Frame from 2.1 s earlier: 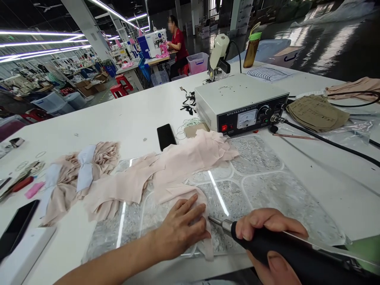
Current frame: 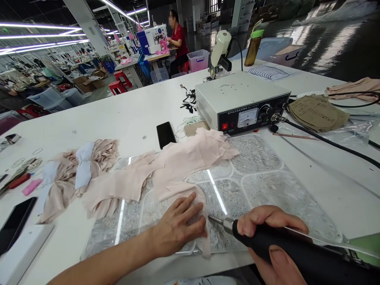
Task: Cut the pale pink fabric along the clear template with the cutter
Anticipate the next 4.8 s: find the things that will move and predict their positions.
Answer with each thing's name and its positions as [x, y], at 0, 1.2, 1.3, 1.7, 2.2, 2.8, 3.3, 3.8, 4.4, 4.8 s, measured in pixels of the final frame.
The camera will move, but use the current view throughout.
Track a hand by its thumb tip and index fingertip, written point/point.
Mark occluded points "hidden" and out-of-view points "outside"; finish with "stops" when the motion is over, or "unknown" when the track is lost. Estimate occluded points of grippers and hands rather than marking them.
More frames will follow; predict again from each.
black handheld cutter with metal tip: [285, 245] [270, 242] [269, 241] [281, 243] [283, 241] [272, 231] [272, 228] [276, 227] [291, 265] [314, 251]
single pale pink fabric piece: [184, 207] [184, 209] [184, 209] [182, 206] [184, 206] [183, 207] [183, 207] [184, 207] [189, 213] [192, 204]
left hand: [207, 232]/[203, 221] [206, 234]/[203, 221] [205, 234]/[203, 221] [204, 231]/[204, 220] [205, 231]/[203, 221] [206, 232]/[203, 221] [206, 232]/[203, 221] [206, 233]/[203, 221] [194, 199]/[201, 199] [189, 189]/[187, 191]
right hand: [274, 238]/[275, 230] [271, 236]/[271, 227] [270, 237]/[268, 227] [263, 233]/[265, 232] [261, 232]/[261, 225] [257, 221]/[259, 217] [253, 217]/[256, 214] [249, 214]/[253, 211] [271, 257]/[266, 242] [304, 240]/[306, 228]

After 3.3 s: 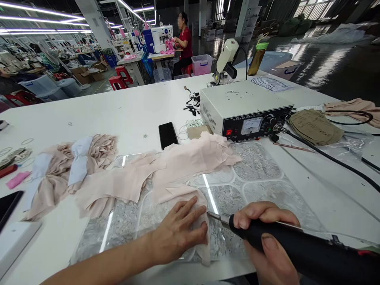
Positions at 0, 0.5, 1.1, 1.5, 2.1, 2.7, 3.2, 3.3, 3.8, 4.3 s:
black handheld cutter with metal tip: [285, 239] [288, 238] [306, 278] [326, 264] [326, 260] [310, 252] [314, 257] [317, 259] [324, 266] [330, 272]
single pale pink fabric piece: [184, 211] [184, 210] [190, 217] [193, 208] [189, 224] [186, 219] [190, 225] [190, 224] [191, 225] [191, 215]
left hand: [207, 238]/[204, 226] [207, 239]/[204, 226] [196, 203]/[202, 203] [191, 192]/[188, 194] [180, 204]/[201, 200] [179, 195]/[196, 190] [205, 215]/[205, 218] [206, 213]/[204, 218] [207, 212]/[206, 217] [205, 233]/[214, 234]
right hand: [265, 227]/[267, 223] [259, 223]/[263, 220] [284, 269]/[278, 253] [317, 252]/[317, 241] [324, 251]/[321, 238] [301, 239]/[299, 227] [304, 245]/[295, 227] [303, 245]/[295, 227] [317, 253]/[303, 235] [310, 256]/[296, 238]

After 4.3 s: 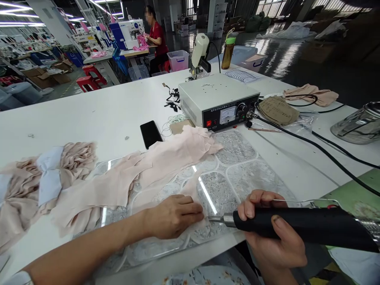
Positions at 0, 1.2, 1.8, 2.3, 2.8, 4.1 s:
black handheld cutter with metal tip: [291, 223] [288, 235] [287, 237] [285, 236] [282, 238] [311, 251]
right hand: [277, 215]/[267, 203] [293, 232]/[281, 218] [295, 236]/[283, 221] [289, 232]/[281, 219] [283, 232]/[279, 227] [291, 241]/[283, 230]

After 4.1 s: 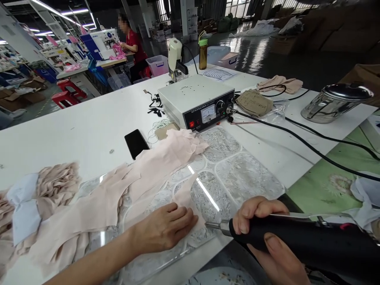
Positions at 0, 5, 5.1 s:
black handheld cutter with metal tip: [288, 236] hidden [251, 235]
left hand: [187, 224]/[197, 219] [192, 234]/[199, 227] [192, 234]/[199, 227]

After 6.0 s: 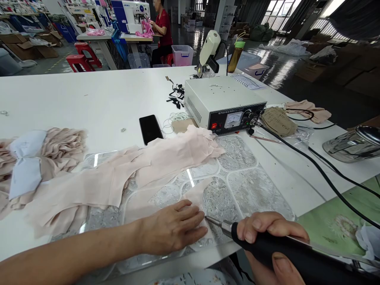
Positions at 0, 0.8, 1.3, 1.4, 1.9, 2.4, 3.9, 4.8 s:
black handheld cutter with metal tip: [284, 249] [285, 252] [283, 249] [289, 256] [305, 264] [291, 255] [315, 264] [311, 262]
single pale pink fabric piece: [178, 207] [179, 208] [179, 208] [179, 207] [183, 204] [180, 203] [184, 226] [183, 226]
left hand: [198, 233]/[204, 230] [197, 233]/[204, 230] [196, 233]/[204, 230] [197, 233]/[205, 229] [194, 230]/[203, 223] [193, 227]/[203, 219] [190, 222]/[202, 218] [190, 224]/[200, 220]
right hand: [283, 249]/[277, 238] [286, 246]/[280, 235] [280, 245]/[278, 241] [297, 256]/[289, 245] [299, 262]/[292, 249] [297, 260]/[290, 245] [285, 249]/[277, 240] [297, 258]/[287, 244]

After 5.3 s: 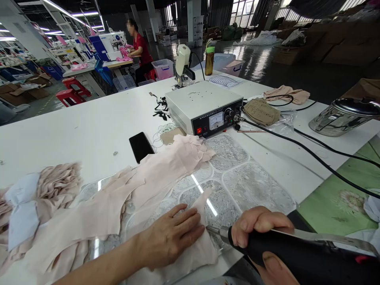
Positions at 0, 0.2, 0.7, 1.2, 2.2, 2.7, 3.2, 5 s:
black handheld cutter with metal tip: [285, 250] [282, 248] [283, 243] [300, 250] [289, 212] [303, 245] [296, 258] hidden
single pale pink fabric piece: [184, 243] [184, 243] [185, 241] [189, 236] [186, 240] [182, 240] [182, 239] [182, 237]
left hand: [192, 238]/[204, 228] [192, 237]/[204, 227] [191, 237]/[204, 227] [191, 234]/[205, 227] [190, 233]/[203, 228] [191, 234]/[201, 229] [191, 234]/[201, 225] [204, 226]/[200, 214]
right hand: [271, 247]/[262, 233] [269, 249]/[261, 235] [264, 238]/[257, 228] [255, 235]/[254, 232] [254, 196]/[254, 190] [286, 245]/[273, 229] [275, 241]/[266, 240] unknown

